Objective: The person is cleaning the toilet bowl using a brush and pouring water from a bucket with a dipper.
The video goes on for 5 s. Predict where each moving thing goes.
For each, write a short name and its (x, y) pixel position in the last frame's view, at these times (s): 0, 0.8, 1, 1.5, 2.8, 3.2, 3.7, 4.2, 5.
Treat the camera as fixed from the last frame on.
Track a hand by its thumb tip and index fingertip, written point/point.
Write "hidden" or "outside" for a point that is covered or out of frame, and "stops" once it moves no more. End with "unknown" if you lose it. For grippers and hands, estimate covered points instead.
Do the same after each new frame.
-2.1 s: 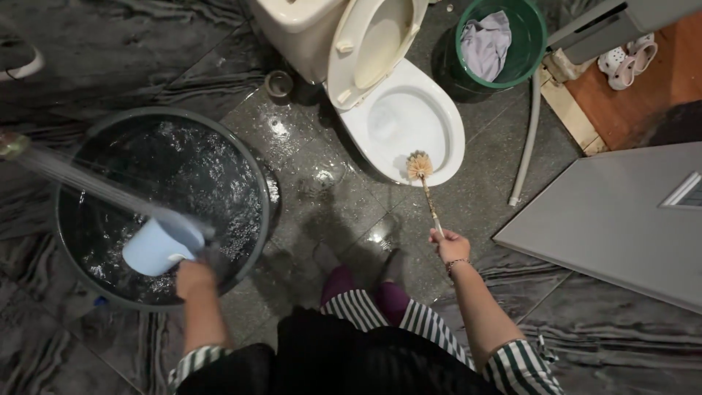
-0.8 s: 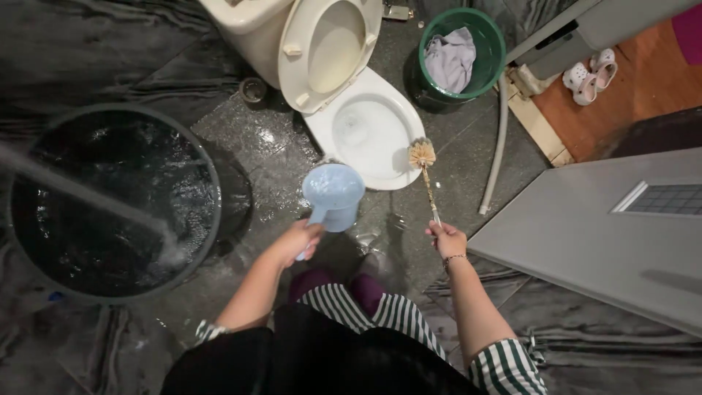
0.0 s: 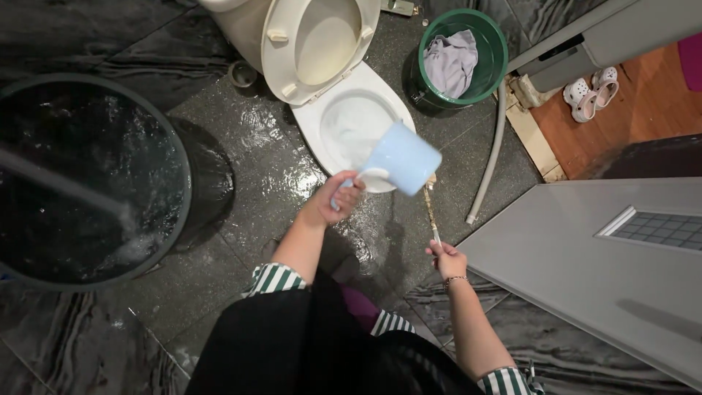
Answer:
light blue plastic water dipper: (399, 160) (160, 163) (89, 195) (103, 225) (220, 176) (313, 200) (369, 187) (353, 121) (83, 205)
toilet brush with tan bristles: (430, 204) (388, 189) (372, 187) (351, 182) (370, 186) (402, 193) (423, 201) (407, 196) (356, 184)
left hand: (356, 171)/(352, 183) (128, 207)/(133, 213) (86, 229)/(89, 238) (127, 237)/(126, 248) (210, 226)/(207, 228) (304, 218)/(298, 227) (347, 186)/(339, 189) (303, 146)/(301, 159) (103, 218)/(98, 236)
right hand: (432, 240)/(429, 243) (389, 227)/(387, 233) (373, 225)/(372, 229) (353, 221)/(353, 226) (366, 225)/(364, 230) (400, 231)/(398, 235) (424, 243)/(421, 246) (408, 237)/(406, 240) (356, 219)/(356, 224)

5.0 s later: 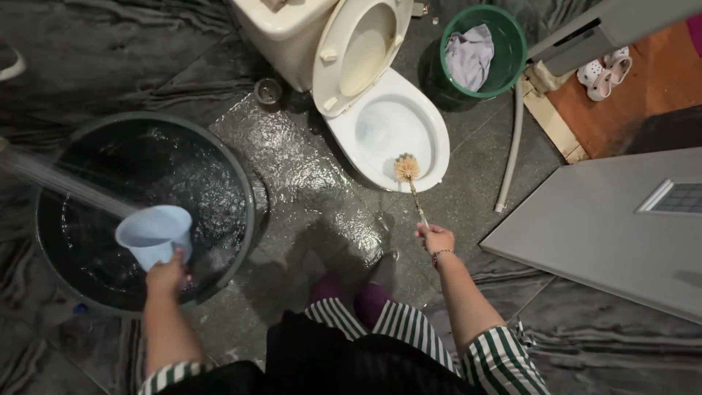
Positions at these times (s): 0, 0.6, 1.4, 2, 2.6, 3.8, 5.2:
light blue plastic water dipper: (156, 236) (142, 239) stops
toilet brush with tan bristles: (414, 190) (405, 171) (411, 152) (411, 151) (411, 154) (370, 121) (376, 122)
left hand: (180, 247)/(174, 264) (275, 197)/(240, 201) (254, 192)/(243, 200) (256, 195)/(247, 203) (256, 195)/(247, 203) (264, 199)/(257, 210) (267, 204)/(259, 217)
right hand: (418, 224)/(417, 229) (413, 203)/(415, 208) (424, 178)/(428, 184) (428, 179)/(435, 181) (428, 182)/(437, 181) (384, 125)/(385, 125) (393, 123)/(400, 122)

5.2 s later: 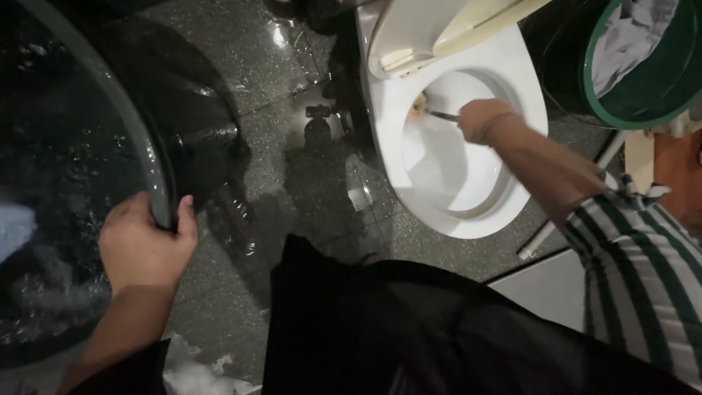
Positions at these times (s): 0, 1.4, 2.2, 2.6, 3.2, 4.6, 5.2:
toilet brush with tan bristles: (433, 113) (443, 141) (432, 118) (433, 106) (460, 142) (430, 120) (423, 118)
left hand: (186, 200)/(160, 220) (175, 205)/(151, 225) (184, 224)/(162, 237) (187, 224)/(166, 235) (173, 221)/(153, 233) (172, 233)/(149, 247) (174, 226)/(154, 243)
right hand: (458, 129)/(466, 132) (482, 166)/(494, 191) (455, 135)/(458, 141) (456, 123)/(461, 125) (505, 182)/(486, 183) (458, 122)/(474, 131) (439, 136)/(443, 125)

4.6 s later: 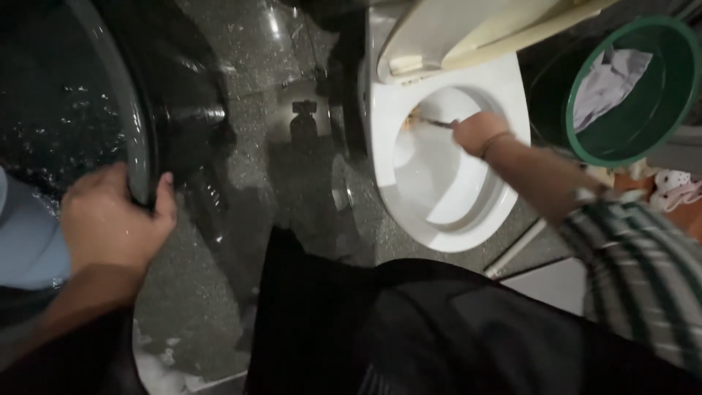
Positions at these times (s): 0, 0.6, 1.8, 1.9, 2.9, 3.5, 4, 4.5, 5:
light blue plastic water dipper: (26, 236) (26, 236) (26, 236) (26, 236) (26, 236) (26, 236) (26, 236) (26, 236) (0, 182)
toilet brush with tan bristles: (428, 121) (420, 119) (434, 124) (427, 121) (415, 125) (419, 127) (449, 197) (428, 220) (422, 228)
left hand: (162, 182)/(135, 193) (165, 176)/(140, 190) (151, 167)/(124, 186) (161, 165)/(131, 180) (157, 173)/(129, 184) (159, 178)/(135, 194) (141, 166)/(112, 177) (80, 163)/(56, 133) outside
right hand: (453, 127)/(466, 138) (432, 139)/(437, 130) (455, 149)/(460, 155) (439, 140)/(444, 143) (428, 146)/(428, 153) (440, 147)/(440, 158) (458, 243)/(436, 247) (422, 270)/(410, 285) (414, 271)/(397, 282)

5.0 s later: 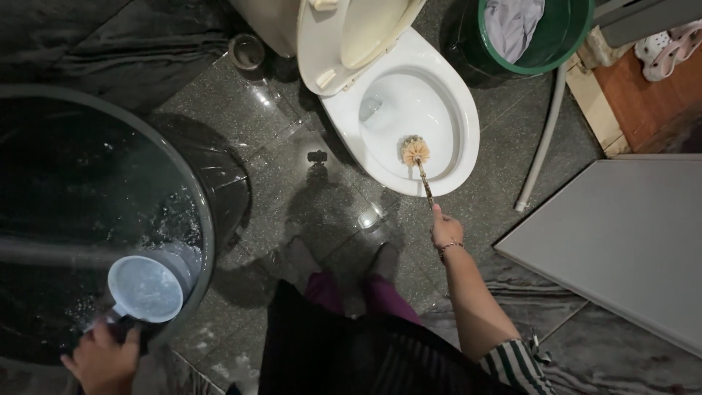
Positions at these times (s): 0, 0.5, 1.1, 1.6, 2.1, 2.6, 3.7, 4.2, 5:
light blue plastic water dipper: (149, 286) (158, 257) (139, 224) (331, 197) (401, 148) (255, 182) (120, 253) (141, 265) (125, 234)
toilet brush with tan bristles: (422, 172) (416, 179) (406, 173) (385, 156) (412, 164) (440, 172) (389, 134) (398, 112) (408, 103)
left hand: (134, 324)/(106, 312) (169, 290)/(170, 293) (185, 272)/(180, 274) (337, 259)/(322, 248) (369, 207)/(366, 197) (283, 235)/(266, 232) (184, 264)/(160, 280) (181, 279)/(176, 283) (178, 258)/(159, 265)
right hand: (435, 205)/(431, 223) (426, 212)/(423, 221) (406, 208)/(400, 213) (373, 193)/(379, 202) (382, 191)/(378, 196) (461, 221)/(457, 203) (426, 174)/(425, 172) (415, 142)/(414, 143) (430, 133)/(432, 129)

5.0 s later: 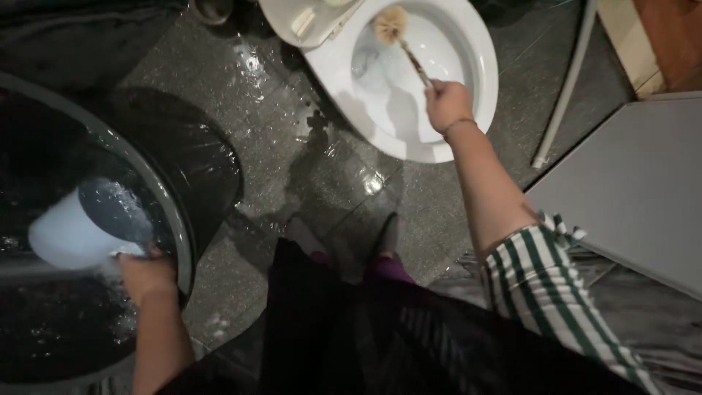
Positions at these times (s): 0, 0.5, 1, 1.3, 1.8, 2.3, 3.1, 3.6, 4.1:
light blue plastic water dipper: (88, 226) (95, 210) (69, 225) (83, 216) (68, 194) (76, 144) (1, 168) (120, 226) (312, 179)
toilet brush with tan bristles: (405, 48) (459, 140) (461, 106) (401, 124) (244, 78) outside outside stops
left hand: (155, 246)/(135, 254) (151, 240)/(138, 244) (123, 243)/(134, 249) (131, 238)/(144, 241) (116, 203)/(122, 214) (117, 172)/(127, 182) (67, 199)/(73, 206) (154, 307)/(148, 287) (356, 256)/(328, 231)
right hand: (433, 87)/(436, 81) (527, 169)/(514, 156) (486, 169)/(481, 178) (445, 192)/(443, 216) (291, 124)/(294, 131) outside/(232, 10) (297, 130)/(297, 136) (289, 161)/(278, 173) (388, 153)/(367, 153)

